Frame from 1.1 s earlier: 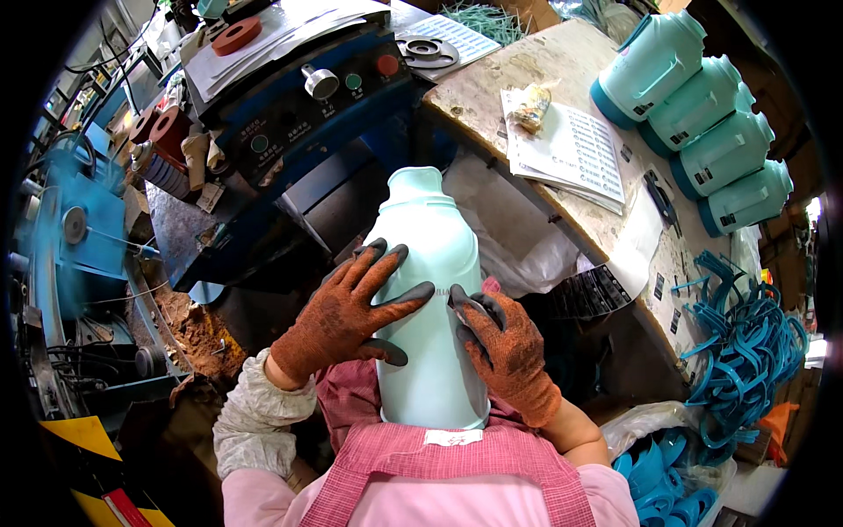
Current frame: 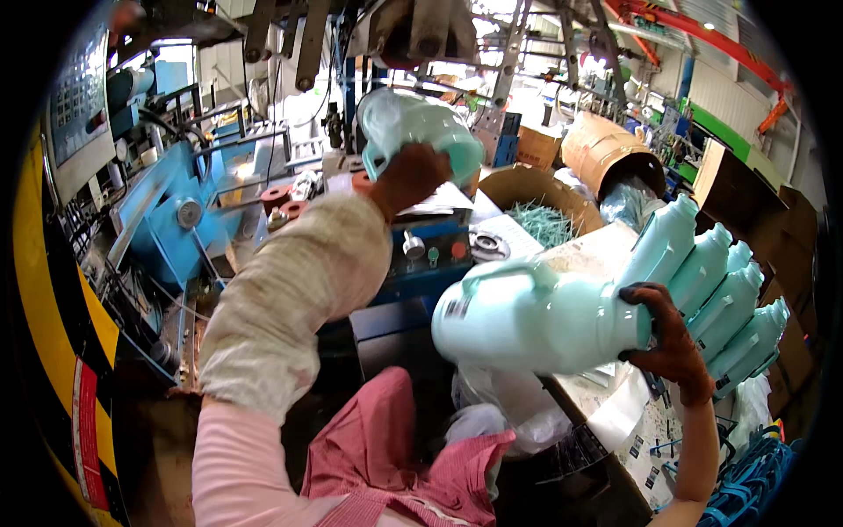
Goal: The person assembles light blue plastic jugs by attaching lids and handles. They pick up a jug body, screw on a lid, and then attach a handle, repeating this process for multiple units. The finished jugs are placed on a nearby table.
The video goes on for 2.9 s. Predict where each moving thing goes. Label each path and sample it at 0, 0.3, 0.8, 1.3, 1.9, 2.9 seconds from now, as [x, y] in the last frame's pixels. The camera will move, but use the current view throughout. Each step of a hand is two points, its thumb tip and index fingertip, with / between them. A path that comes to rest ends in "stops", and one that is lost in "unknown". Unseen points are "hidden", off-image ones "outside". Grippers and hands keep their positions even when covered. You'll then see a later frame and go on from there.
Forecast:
light blue plastic jug body: [537, 320] [548, 198] [422, 139] stops
light blue plastic jug body: [419, 133] [465, 311] [458, 448] [458, 448] [458, 448] [454, 425]
left hand: [434, 181]/[433, 177] [458, 411]/[464, 389] [475, 395]/[499, 379] [427, 282]/[437, 258] [442, 345]/[448, 340] [481, 344]/[498, 295]
right hand: [623, 356]/[627, 296] [600, 266]/[625, 223] [451, 196]/[449, 146] [445, 258]/[457, 219] unknown

